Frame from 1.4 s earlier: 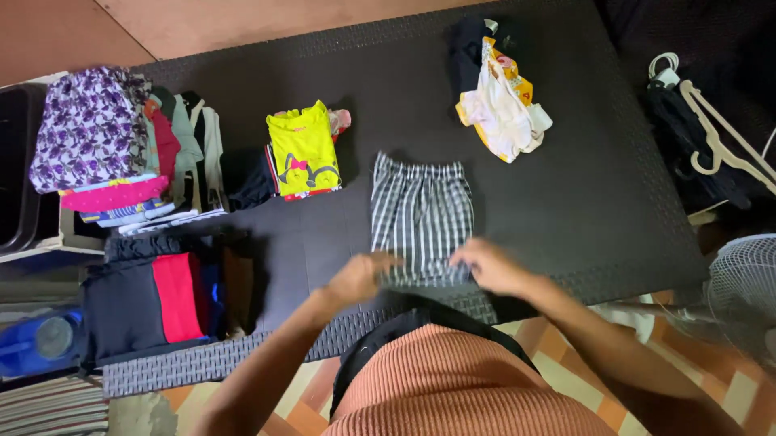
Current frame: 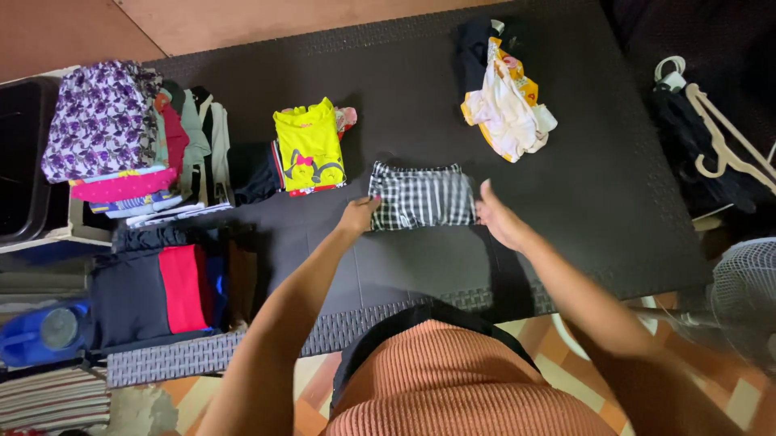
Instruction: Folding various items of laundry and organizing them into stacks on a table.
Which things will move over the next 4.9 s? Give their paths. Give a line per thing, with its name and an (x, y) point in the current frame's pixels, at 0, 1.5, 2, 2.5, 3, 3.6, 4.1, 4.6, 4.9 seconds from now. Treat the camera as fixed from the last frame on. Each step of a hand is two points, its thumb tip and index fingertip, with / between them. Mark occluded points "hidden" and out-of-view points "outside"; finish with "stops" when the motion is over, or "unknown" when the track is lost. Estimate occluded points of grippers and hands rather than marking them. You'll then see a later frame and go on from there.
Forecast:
black and white checkered shorts: (421, 199) (414, 220) (387, 216) (160, 272) (135, 294) (133, 295) (128, 305) stops
orange-yellow bow-print top with white straps: (508, 107) (508, 107) (508, 107) (508, 107) (508, 107) (508, 107) (508, 107) (496, 99) (466, 162)
left hand: (380, 199)/(380, 209) (389, 221)/(356, 202) (343, 210)/(339, 227) (101, 250)/(118, 278) (88, 280)/(84, 286) (152, 276)/(138, 253) (238, 229)/(207, 204) (407, 248)/(398, 228) (426, 230)/(403, 189)
right hand: (475, 192)/(458, 206) (442, 208)/(471, 188) (422, 201)/(422, 203) (237, 235)/(254, 239) (204, 254)/(222, 247) (168, 292)/(161, 257) (410, 193)/(414, 175) (501, 148)/(501, 140) (461, 193)/(452, 192)

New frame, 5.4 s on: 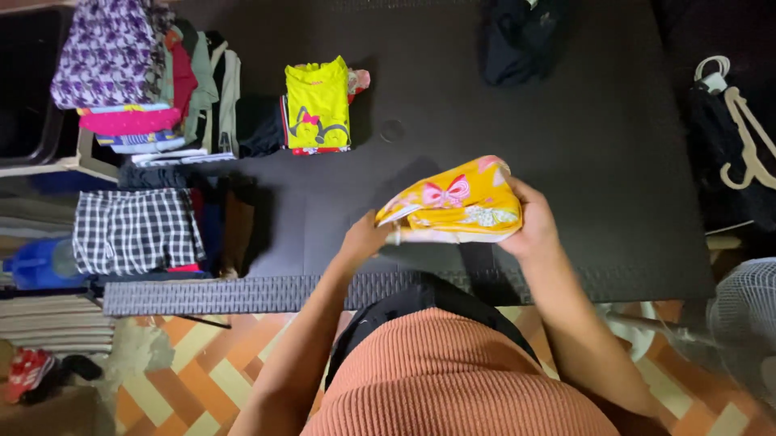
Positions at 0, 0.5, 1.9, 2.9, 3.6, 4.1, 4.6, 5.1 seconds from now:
orange-yellow bow-print top with white straps: (453, 203) (445, 208) (423, 179) (441, 130) (413, 168) (419, 174) (425, 126) (429, 207)
left hand: (399, 231)/(385, 220) (401, 203)/(413, 205) (365, 200)/(353, 202) (341, 140)/(353, 129) (426, 225)/(407, 208) (348, 154)/(346, 145) (329, 129)/(340, 124) (396, 184)/(369, 204)
right hand: (500, 177)/(480, 167) (481, 169)/(450, 165) (466, 203)/(470, 181) (503, 182)/(505, 164) (486, 182)/(489, 169) (520, 161)/(516, 151) (534, 135)/(521, 127) (490, 189)/(491, 185)

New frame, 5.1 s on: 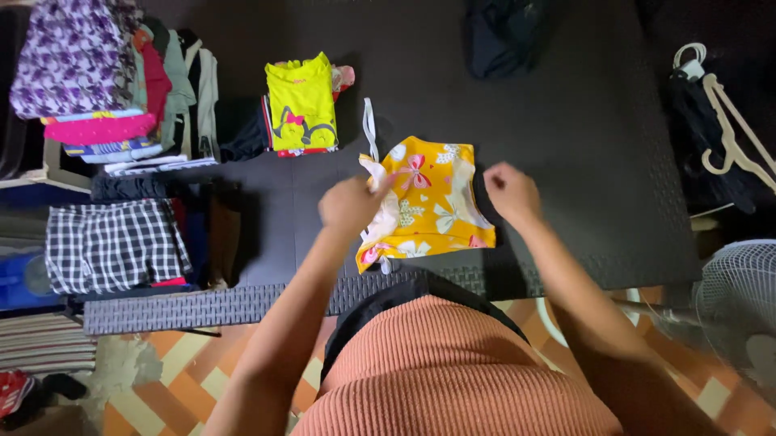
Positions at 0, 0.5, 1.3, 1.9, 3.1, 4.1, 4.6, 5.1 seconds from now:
orange-yellow bow-print top with white straps: (427, 203) (422, 221) (419, 155) (433, 192) (455, 138) (430, 187) stops
left hand: (392, 183)/(366, 204) (361, 212)/(362, 221) (357, 125)/(344, 103) (380, 242)/(386, 231) (357, 113)/(357, 104) (375, 224)/(379, 215) (372, 212)/(364, 196) (417, 228)/(415, 201)
right hand: (484, 183)/(485, 179) (491, 175)/(491, 174) (494, 124)/(500, 114) (498, 218)/(494, 215) (583, 103)/(559, 103) (504, 202)/(497, 203) (497, 200)/(501, 197) (451, 217)/(453, 189)

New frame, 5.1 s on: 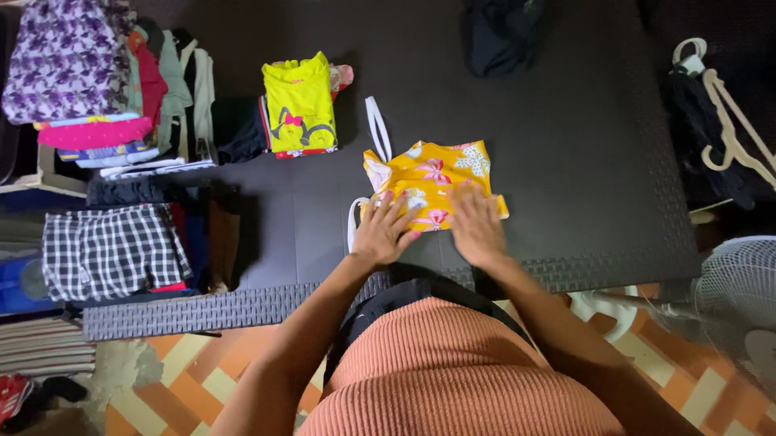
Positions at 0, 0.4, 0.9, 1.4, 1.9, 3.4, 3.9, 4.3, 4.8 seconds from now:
orange-yellow bow-print top with white straps: (432, 185) (427, 193) (431, 202) (424, 210) (421, 212) (415, 202) (403, 201) (374, 204) (377, 215)
left hand: (416, 228)/(414, 201) (386, 173)/(387, 154) (367, 199)/(363, 184) (387, 199)/(390, 181) (366, 196)/(373, 190) (391, 224)/(384, 190) (355, 179)/(356, 163) (361, 205)/(354, 183) (372, 234)/(376, 238)
right hand: (450, 216)/(453, 188) (460, 158)/(455, 131) (488, 177)/(492, 176) (437, 195)/(428, 177) (438, 203)/(442, 193) (461, 186)/(481, 176) (439, 174)/(439, 163) (395, 194)/(386, 172) (401, 209)/(406, 200)

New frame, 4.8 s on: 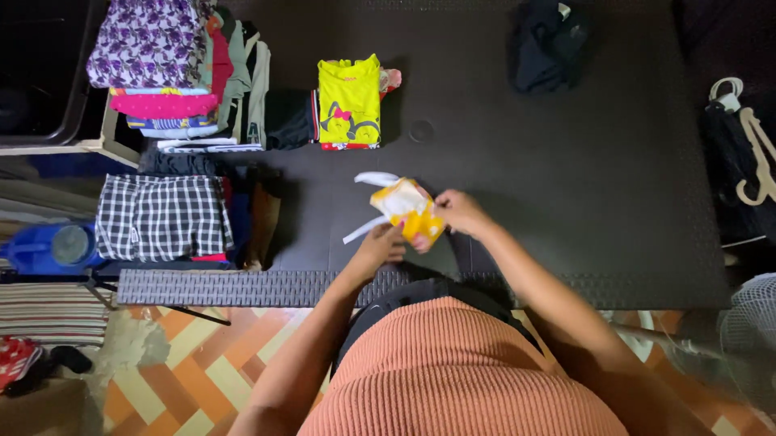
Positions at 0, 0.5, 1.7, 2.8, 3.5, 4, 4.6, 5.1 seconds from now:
orange-yellow bow-print top with white straps: (409, 212) (413, 223) (381, 192) (332, 88) (354, 88) stops
black shorts: (548, 47) (548, 47) (548, 47) (548, 47) (548, 47) (538, 66) (485, 172) (482, 205)
left hand: (402, 229)/(404, 235) (408, 221)/(405, 209) (368, 197)/(373, 196) (337, 124)/(320, 96) (385, 150)/(371, 106) (430, 183)/(426, 160) (462, 165)/(454, 121) (467, 203)/(461, 172)
right hand: (432, 209)/(437, 201) (419, 215)/(423, 198) (400, 203)/(394, 185) (363, 109)/(363, 76) (470, 104)/(483, 75) (501, 112)/(504, 107) (518, 162)/(521, 136) (516, 163)/(508, 172)

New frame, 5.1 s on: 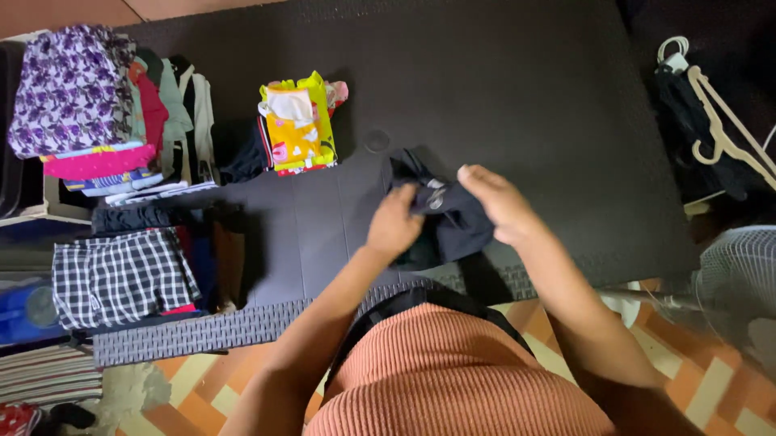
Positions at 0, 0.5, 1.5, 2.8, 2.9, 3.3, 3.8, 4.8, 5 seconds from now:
black shorts: (439, 218) (396, 225) (381, 169) (363, 224) (371, 225) (428, 251) (398, 187) (424, 182) (426, 193)
left hand: (424, 217)/(414, 186) (347, 182)/(397, 193) (328, 177)/(335, 177) (394, 196)/(406, 176) (390, 196)/(402, 174) (371, 201)/(379, 175) (369, 155)/(375, 123) (369, 244)/(349, 210) (365, 253)/(354, 217)
right hand: (463, 174)/(458, 184) (440, 195)/(428, 201) (439, 209)/(454, 170) (463, 218)/(453, 209) (488, 191)/(483, 187) (445, 193)/(433, 193) (492, 149)/(447, 159) (500, 233)/(517, 245) (510, 252)/(517, 251)

